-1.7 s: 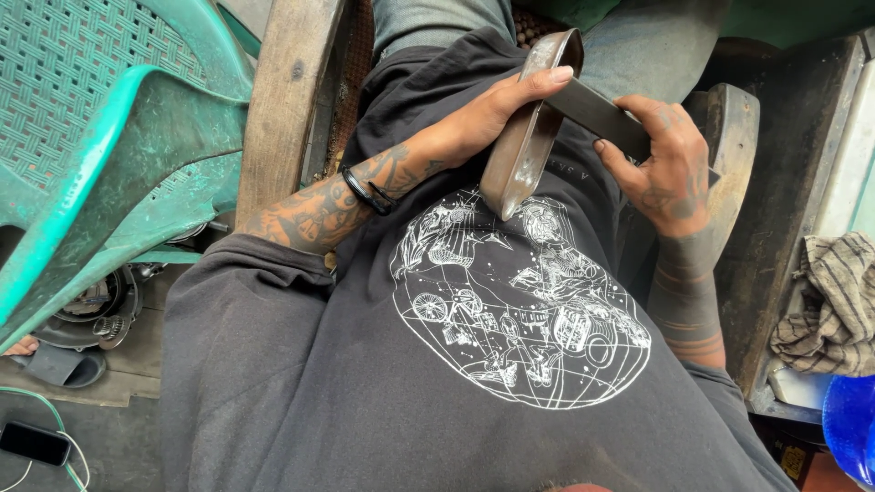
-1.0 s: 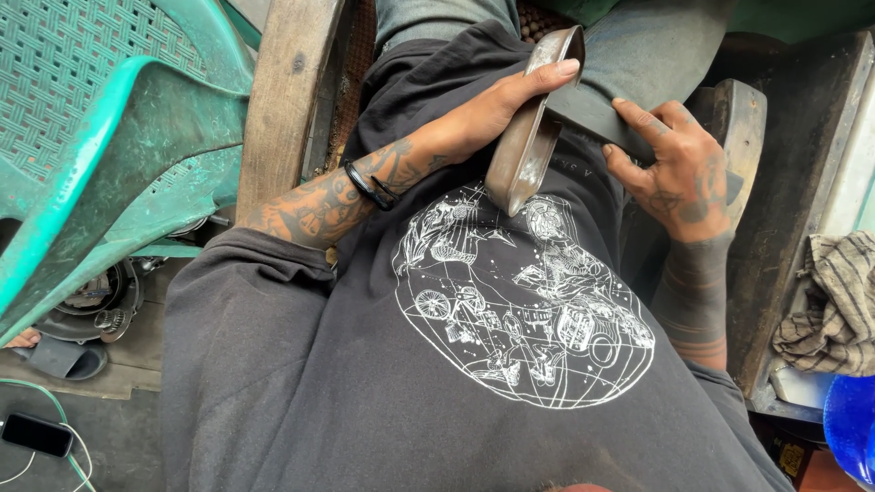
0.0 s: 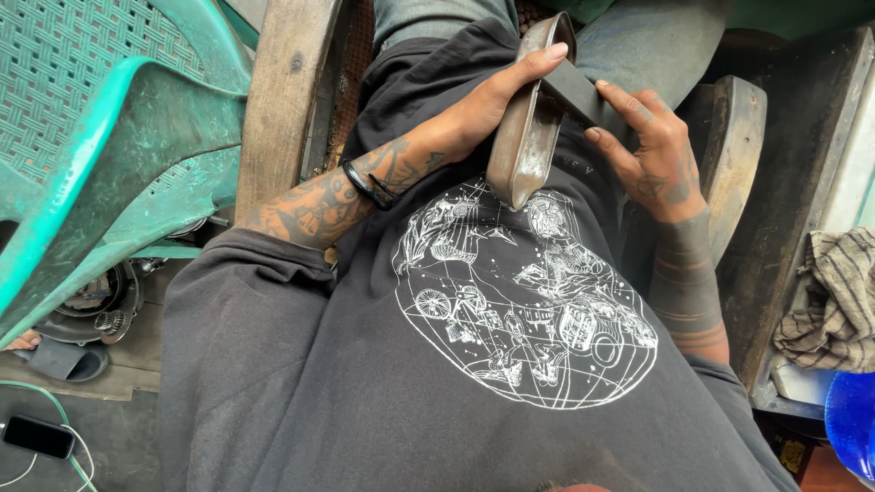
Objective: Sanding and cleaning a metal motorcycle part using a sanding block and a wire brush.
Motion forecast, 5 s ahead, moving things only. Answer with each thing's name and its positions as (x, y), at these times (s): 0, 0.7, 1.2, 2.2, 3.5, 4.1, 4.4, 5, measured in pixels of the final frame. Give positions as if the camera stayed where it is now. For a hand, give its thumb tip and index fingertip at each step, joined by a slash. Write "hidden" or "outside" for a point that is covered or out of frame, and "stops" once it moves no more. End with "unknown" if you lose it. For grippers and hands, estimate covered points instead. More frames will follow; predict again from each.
brown metal motorcycle cover: (529, 113) (528, 109) (528, 110) (526, 104) (511, 90) stops
black-handled wire brush: (604, 115) (600, 115) (600, 127) (594, 138) (577, 152) (574, 151) (578, 172) (579, 141)
left hand: (561, 45)/(562, 101) (551, 36)/(566, 97) (552, 42)/(566, 98) (540, 35)/(556, 91) (517, 31)/(533, 8) (519, 26)/(535, 12) (520, 32)/(529, 17) (522, 35)/(535, 21)
right hand: (591, 129)/(602, 80) (592, 135)/(602, 88) (589, 142)/(596, 99) (579, 156)/(586, 109) (564, 169)/(568, 123) (565, 170)/(567, 123) (558, 184)/(559, 137) (569, 165)/(576, 119)

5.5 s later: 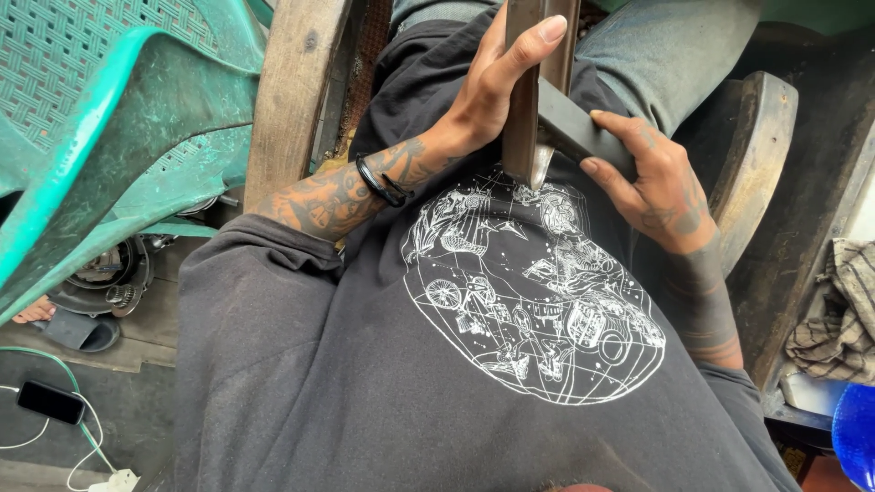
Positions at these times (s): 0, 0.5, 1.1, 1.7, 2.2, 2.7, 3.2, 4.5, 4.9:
brown metal motorcycle cover: (537, 79) (538, 80) (553, 98) (558, 90) (568, 71) (575, 107) (571, 104) (569, 44) (586, 53)
black-handled wire brush: (599, 142) (597, 167) (609, 145) (629, 112) (625, 99) (616, 103) (605, 112) (598, 122) (615, 133)
left hand: (555, 22)/(572, 1) (556, 25)/outside (574, 9)/(601, 35) (557, 10)/(591, 65) (539, 3)/(595, 34) (587, 105)/(609, 40) (582, 96)/(598, 38) (585, 99)/outside (595, 132)/outside
right hand: (587, 162)/(596, 114) (580, 180)/(580, 130) (592, 164)/(607, 114) (611, 134)/(641, 90) (604, 144)/(643, 93) (599, 139)/(636, 94) (592, 144)/(623, 98) (600, 189)/(601, 96) (620, 201)/(613, 108)

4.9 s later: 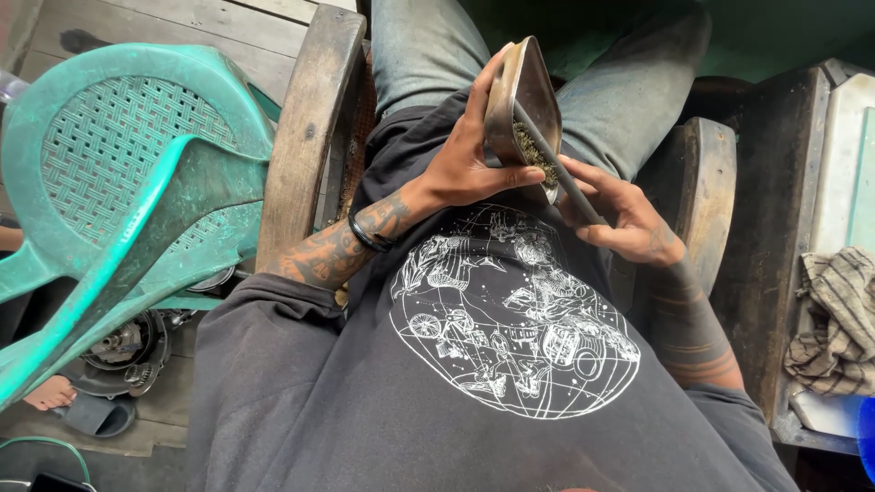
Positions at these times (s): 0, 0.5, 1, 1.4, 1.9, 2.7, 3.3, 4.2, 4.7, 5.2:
brown metal motorcycle cover: (524, 116) (488, 92) (483, 106) (483, 146) (489, 144) (503, 150) (506, 153) (498, 136) stops
black-handled wire brush: (562, 175) (559, 189) (550, 175) (576, 141) (558, 152) (566, 151) (598, 189) (587, 215) (596, 187) (597, 184)
left hand: (543, 176)/(504, 48) (491, 118)/(463, 13) (486, 93)/(493, 20) (501, 92)/(533, 137) (501, 101)/(526, 147) (509, 117)/(533, 157) (507, 119)/(530, 155) (488, 101)/(524, 127) stops
right hand: (577, 232)/(556, 156) (583, 225)/(549, 165) (565, 206)/(554, 156) (590, 175)/(590, 128) (598, 186)/(568, 150) (588, 209)/(562, 149) (608, 239)/(571, 193) (596, 252)/(571, 239) (608, 226)/(566, 198) (614, 197)/(569, 203)

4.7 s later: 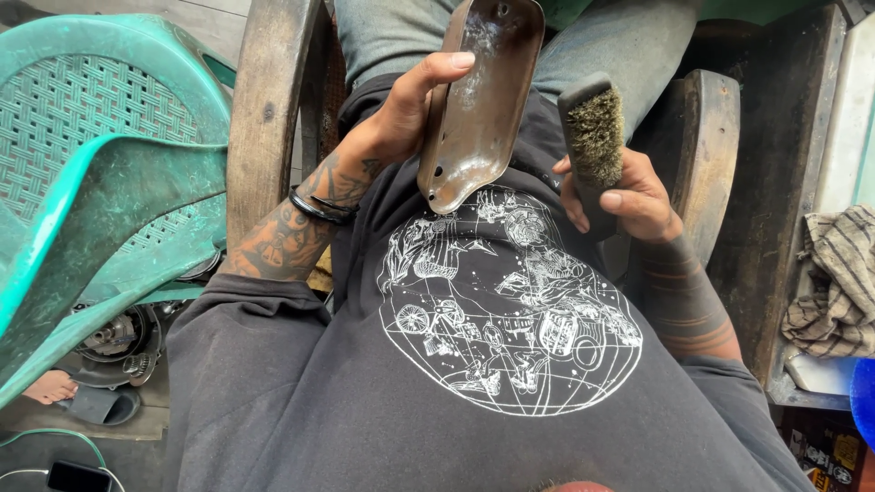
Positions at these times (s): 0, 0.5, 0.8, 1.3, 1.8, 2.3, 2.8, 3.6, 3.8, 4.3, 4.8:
black-handled wire brush: (593, 154) (594, 151) (586, 154) (585, 147) (586, 152) (590, 149) (590, 149) (590, 136) (589, 132) (582, 124) (576, 121)
left hand: (466, 55)/(515, 83) (468, 57)/(511, 89) (470, 56)/(516, 84) (471, 60)/(515, 82) (475, 65)/(522, 92) (475, 67)/(522, 93) (478, 68)/(523, 94) (464, 54)/(508, 88) (442, 40)/(500, 67) (455, 55)/(490, 66) (478, 67)/(495, 91)
right hand: (606, 198)/(560, 167) (613, 166)/(563, 173) (605, 171)/(558, 173) (602, 167)/(557, 168) (605, 167)/(557, 172) (609, 164)/(560, 172) (610, 162)/(560, 174) (615, 146)/(559, 159) (629, 134)/(556, 149) (608, 143)/(563, 136) (574, 161)/(579, 127)

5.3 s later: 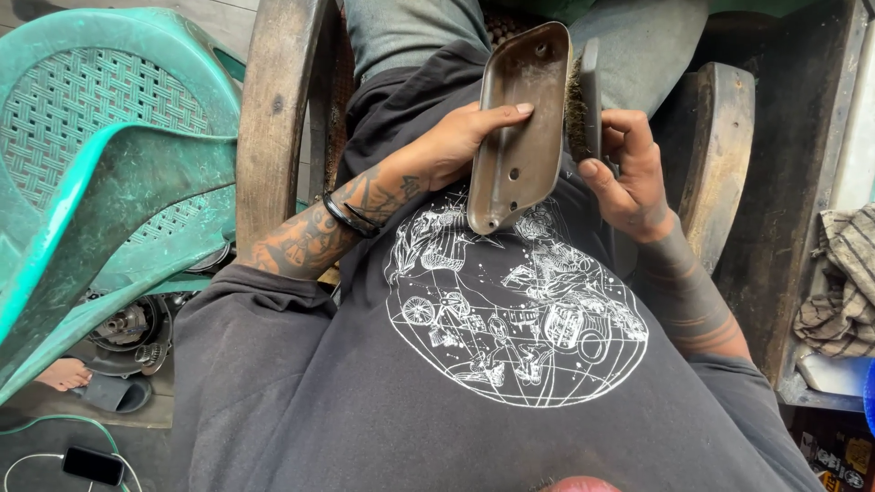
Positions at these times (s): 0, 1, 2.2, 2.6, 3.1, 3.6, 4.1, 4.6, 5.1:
black-handled wire brush: (591, 126) (591, 125) (578, 130) (573, 139) (578, 130) (582, 124) (583, 125) (585, 122) (586, 132)
left hand: (532, 106)/(529, 115) (522, 94)/(544, 111) (513, 102)/(530, 120) (527, 114)/(528, 115) (528, 111)/(528, 109) (529, 116)/(526, 114) (531, 117)/(523, 113) (530, 116)/(523, 112) (527, 105)/(525, 92)
right hand: (583, 160)/(587, 119) (574, 153)/(597, 118) (568, 160)/(583, 127) (561, 170)/(572, 129) (569, 160)/(578, 122) (574, 156)/(582, 119) (576, 155)/(584, 118) (575, 151)/(582, 115) (573, 162)/(585, 122)

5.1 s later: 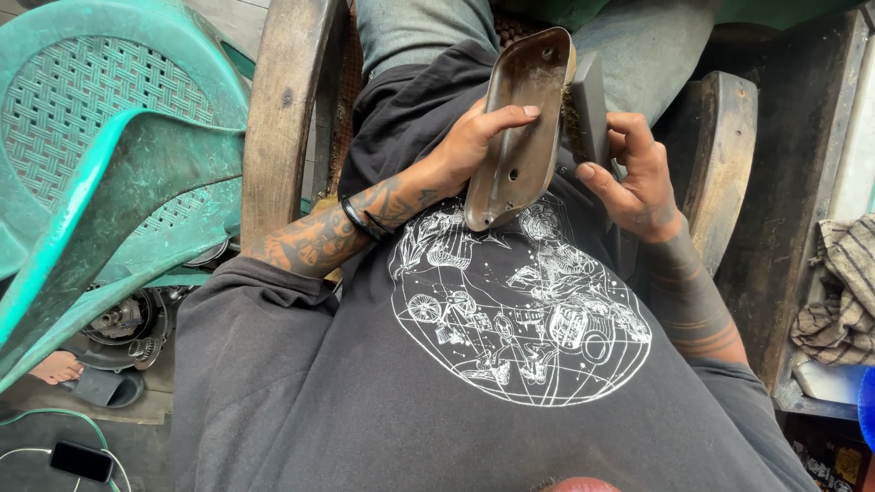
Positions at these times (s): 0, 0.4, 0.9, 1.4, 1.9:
black-handled wire brush: (593, 135) (600, 142) (599, 151) (596, 154) (583, 154)
left hand: (536, 107)/(533, 94) (524, 95)/(510, 63) (551, 161)/(511, 42) (559, 169)/(530, 53) (520, 150)/(544, 69)
right hand: (580, 164)/(592, 125) (581, 169)/(607, 130) (575, 177)/(607, 141) (573, 177)/(606, 143) (572, 184)/(592, 138)

